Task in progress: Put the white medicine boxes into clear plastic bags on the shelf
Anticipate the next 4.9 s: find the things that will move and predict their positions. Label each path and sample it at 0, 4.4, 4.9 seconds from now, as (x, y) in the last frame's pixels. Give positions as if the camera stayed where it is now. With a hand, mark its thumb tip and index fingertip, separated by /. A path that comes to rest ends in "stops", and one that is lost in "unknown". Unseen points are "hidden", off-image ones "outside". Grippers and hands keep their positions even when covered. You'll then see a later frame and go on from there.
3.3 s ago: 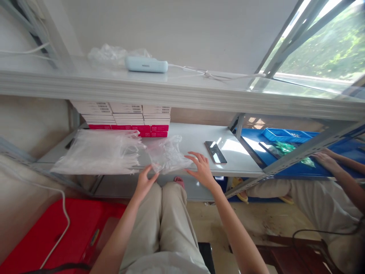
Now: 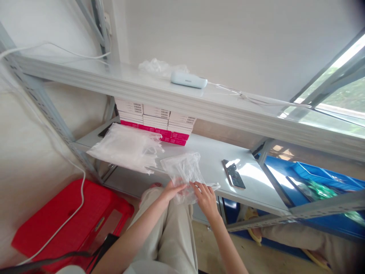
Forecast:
clear plastic bag: (184, 174) (132, 141) (132, 141)
left hand: (188, 184)/(187, 183) (163, 232)/(170, 234) (138, 165)/(143, 155)

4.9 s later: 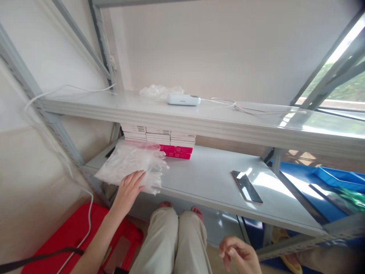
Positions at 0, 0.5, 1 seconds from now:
clear plastic bag: (136, 162) (138, 162) (188, 163)
left hand: (143, 185)/(147, 174) (133, 153)/(139, 152) (190, 173)/(197, 176)
right hand: (223, 242)/(220, 253) (220, 255)/(221, 262) (235, 211)/(245, 198)

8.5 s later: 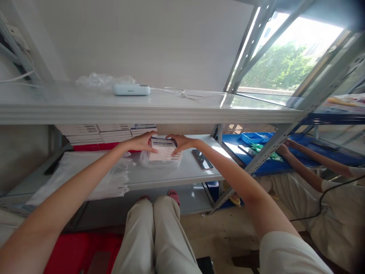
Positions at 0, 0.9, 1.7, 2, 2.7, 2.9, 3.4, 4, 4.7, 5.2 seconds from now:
clear plastic bag: (160, 161) (153, 155) (148, 161) (148, 161) (151, 161) (153, 161) (156, 157) (155, 159) (151, 158) (155, 154)
stack of white medicine boxes: (163, 149) (160, 151) (153, 154) (153, 156) (152, 157) (153, 157) (154, 154) (155, 156) (152, 155) (152, 155)
left hand: (156, 152)/(160, 134) (144, 154)/(144, 150) (148, 158)/(148, 143) (153, 165)/(154, 144) (150, 163)/(149, 143) (149, 163)/(150, 144) (153, 161)/(154, 144) (145, 164)/(152, 145) (135, 152)/(137, 148) (145, 149)/(150, 149)
right hand: (172, 156)/(165, 137) (169, 158)/(164, 141) (159, 163)/(154, 146) (157, 164)/(151, 146) (163, 154)/(164, 155) (164, 152)/(165, 154) (166, 149)/(163, 148) (169, 150)/(165, 146) (172, 143)/(168, 140) (165, 147)/(164, 139)

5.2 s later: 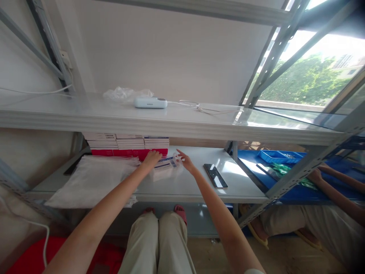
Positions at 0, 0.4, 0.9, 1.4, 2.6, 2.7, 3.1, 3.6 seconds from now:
left hand: (157, 159)/(162, 159) (154, 150)/(154, 151) (165, 166)/(170, 165) (164, 174)/(167, 160) (160, 175)/(169, 159) (159, 173)/(166, 160) (149, 166)/(148, 164) (149, 162)/(148, 164)
right hand: (177, 159)/(176, 151) (179, 152)/(176, 151) (177, 153)/(175, 154) (173, 157)/(173, 158) (177, 179)/(177, 163) (181, 177)/(180, 161) (175, 160)/(175, 160) (170, 165)/(171, 166)

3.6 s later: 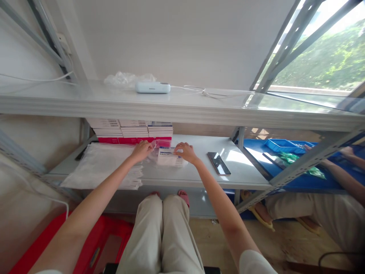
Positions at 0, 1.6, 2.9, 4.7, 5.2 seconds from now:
left hand: (153, 150)/(152, 151) (174, 150)/(172, 148) (164, 146)/(164, 147) (174, 176)/(170, 173) (170, 169)/(166, 165)
right hand: (173, 152)/(175, 153) (176, 141)/(174, 147) (176, 160)/(176, 162) (179, 169)/(175, 148) (181, 155)/(176, 157)

